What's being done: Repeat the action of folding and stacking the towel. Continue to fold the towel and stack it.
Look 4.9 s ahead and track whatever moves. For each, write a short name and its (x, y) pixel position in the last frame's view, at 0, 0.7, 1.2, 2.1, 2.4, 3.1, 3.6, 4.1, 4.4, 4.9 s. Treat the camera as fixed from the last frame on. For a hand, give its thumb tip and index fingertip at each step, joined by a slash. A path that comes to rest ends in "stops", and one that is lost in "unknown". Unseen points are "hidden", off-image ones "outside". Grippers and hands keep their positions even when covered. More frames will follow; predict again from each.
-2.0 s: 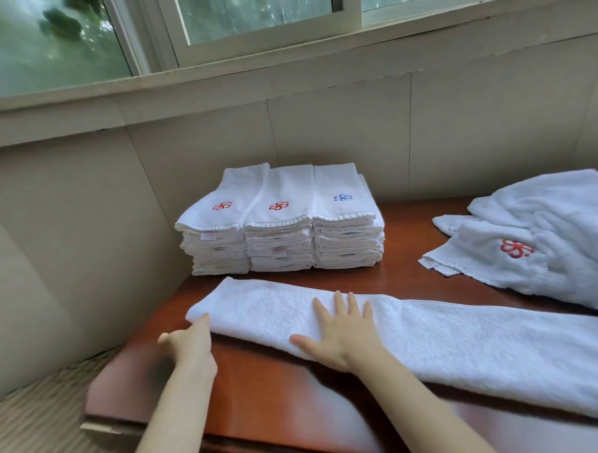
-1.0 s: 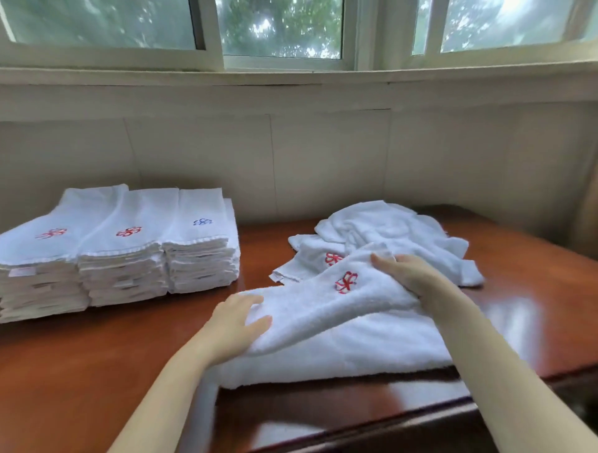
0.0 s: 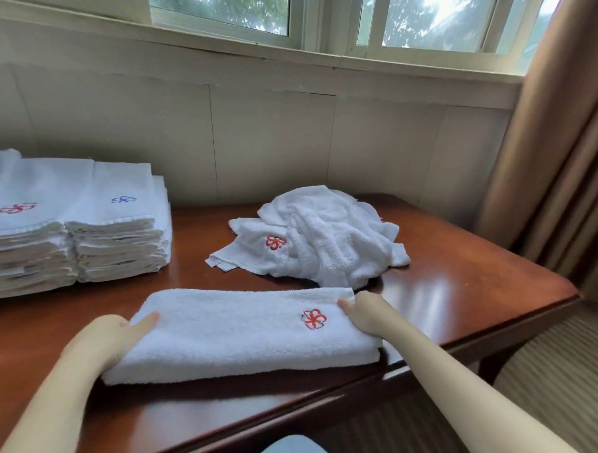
white towel with red flower: (252, 334) (240, 331) (257, 344) (7, 147) (28, 181) (21, 184) (12, 175) stops
white towel with purple flower: (336, 235) (336, 235) (336, 235) hidden hidden hidden hidden (339, 238) (343, 247) (326, 265)
left hand: (157, 314)/(133, 340) (180, 344)/(157, 302) (188, 306)/(156, 315) outside outside (16, 207)/outside (28, 215)/outside (222, 266)/(213, 242) (258, 259)/(262, 267) (282, 281)/(275, 276)
right hand: (341, 294)/(352, 306) (295, 285)/(305, 271) (235, 306)/(253, 308) (35, 125)/(35, 102) (59, 184)/(70, 176) outside (42, 224)/(32, 200) (304, 277)/(305, 257) (295, 251)/(301, 255) (342, 250)/(356, 241)

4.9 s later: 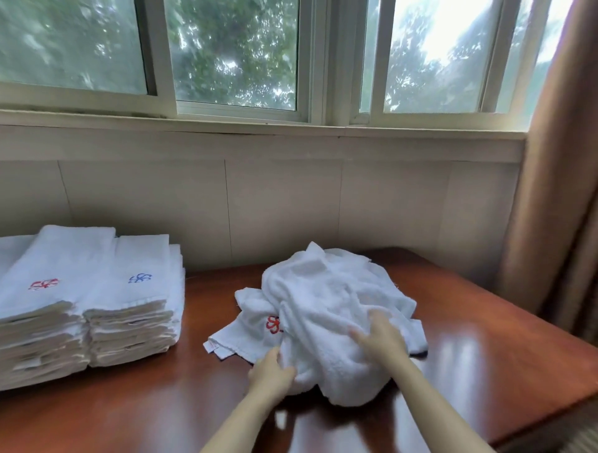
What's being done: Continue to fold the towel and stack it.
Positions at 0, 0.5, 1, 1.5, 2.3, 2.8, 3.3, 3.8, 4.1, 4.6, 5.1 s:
white towel with purple flower: (338, 336) (293, 385) outside outside outside outside outside outside outside outside outside
left hand: (289, 367)/(282, 358) (258, 355)/(262, 360) outside outside/(46, 427) outside outside outside outside outside outside outside
right hand: (351, 329)/(366, 317) (255, 435)/(269, 434) outside outside outside (190, 305)/(188, 316) (252, 282)/(246, 294) outside/(234, 441) outside (193, 390)/(170, 364) (232, 326)/(228, 316)

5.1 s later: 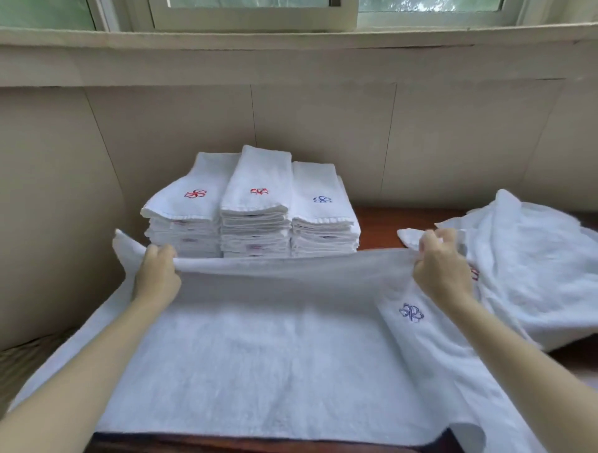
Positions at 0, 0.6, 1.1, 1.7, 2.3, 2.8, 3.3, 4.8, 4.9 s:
white towel with purple flower: (290, 341) (274, 363) (284, 363) (334, 351) (329, 353) (335, 340) (346, 351) (345, 358) (342, 360)
left hand: (161, 274)/(170, 263) (104, 341)/(117, 331) (202, 325)/(217, 316) (364, 317)/(347, 294) (389, 335)/(374, 303) (396, 340)/(385, 305) (421, 388)/(421, 343) (408, 349)/(398, 307) (398, 344)/(388, 308)
right hand: (432, 260)/(427, 249) (436, 348)/(431, 345) (448, 346)/(439, 311) (546, 314)/(554, 307) (489, 297)/(499, 309) (529, 287)/(547, 277) (529, 287)/(512, 274) (535, 315)/(531, 293) (450, 304)/(456, 289)

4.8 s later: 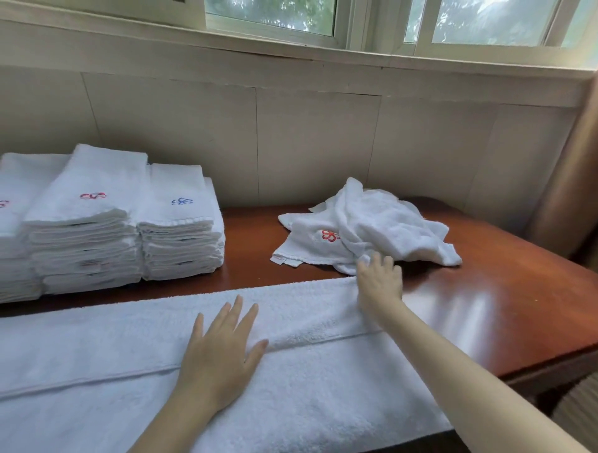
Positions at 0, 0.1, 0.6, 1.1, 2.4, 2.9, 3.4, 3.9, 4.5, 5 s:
white towel with purple flower: (206, 364) (203, 366) (226, 358) (190, 379) (191, 323) (213, 339) (213, 338) (227, 334) (238, 330) (301, 330)
left hand: (263, 336)/(254, 297) (256, 333)/(248, 301) outside outside outside (224, 306)/(216, 291) (226, 308)/(226, 294) (218, 287)/(222, 293) outside (228, 310)/(237, 295)
right hand: (366, 280)/(363, 262) (304, 285)/(309, 270) (199, 306)/(198, 289) (104, 450)/(93, 405) (202, 285)/(221, 283) (383, 321)/(378, 321) (405, 297)/(405, 295) (312, 297)/(304, 296) (245, 308)/(264, 294) (308, 278)/(289, 293)

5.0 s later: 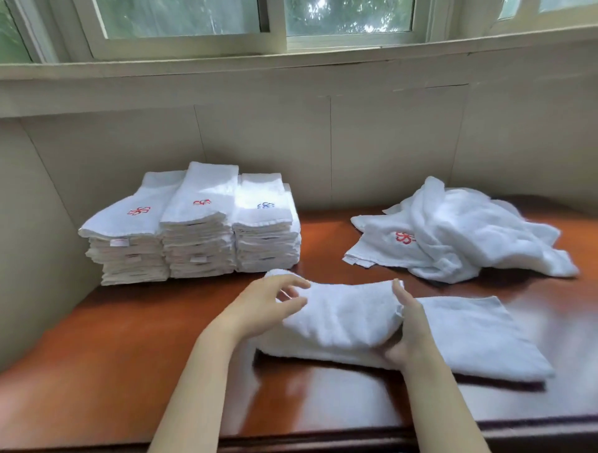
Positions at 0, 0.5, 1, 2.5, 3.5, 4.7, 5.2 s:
white towel with purple flower: (374, 327) (393, 313) (395, 329) (340, 329) (340, 327) (348, 342) (296, 248)
left hand: (306, 300)/(314, 288) (311, 305)/(287, 290) (329, 312)/(315, 319) (301, 314)/(291, 319) (305, 334)/(291, 324) (313, 348)/(325, 302) (272, 239)/(276, 190)
right hand: (382, 277)/(362, 291) (485, 283)/(482, 282) (509, 330)/(512, 329) (367, 293)/(371, 280) (419, 284)/(422, 269) (376, 307)/(391, 284) (318, 191)/(319, 162)

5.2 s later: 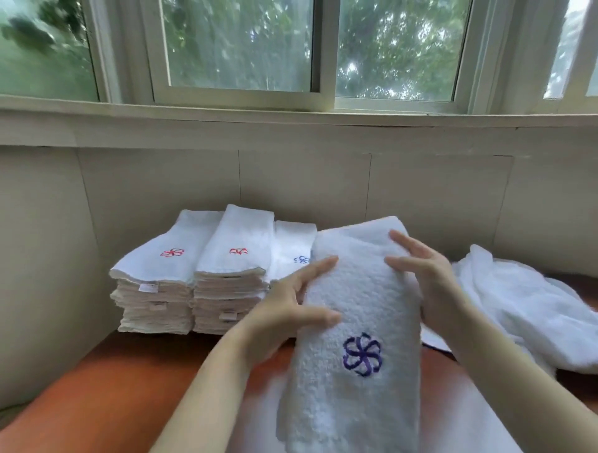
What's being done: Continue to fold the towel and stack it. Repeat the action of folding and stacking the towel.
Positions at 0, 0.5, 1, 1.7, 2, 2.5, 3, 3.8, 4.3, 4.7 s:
white towel with purple flower: (360, 332) (305, 244) (303, 244) stops
white towel with red flower: (435, 336) (435, 336) (435, 336) (435, 336) (435, 336) (435, 336) (437, 319) (421, 364) (408, 363) (395, 352)
crumpled white towel: (528, 313) (528, 313) (528, 313) (528, 313) (528, 313) (557, 316) (559, 321) (577, 341) (568, 341) (542, 316)
left hand: (337, 320)/(341, 260) (294, 257)/(286, 231) (292, 255)/(295, 248) (295, 284)/(297, 254) (299, 315)/(304, 299) (411, 371)/(415, 368) (445, 351)/(445, 349) (333, 360)/(321, 349) (479, 431)/(453, 381) (428, 369)/(439, 351)
right hand: (382, 263)/(383, 230) (317, 257)/(318, 254) (315, 233)/(309, 210) (310, 253)/(316, 259) (344, 286)/(345, 284) (513, 340)/(521, 328) (500, 382)/(508, 367) outside (549, 411)/(529, 364) (512, 362)/(509, 317)

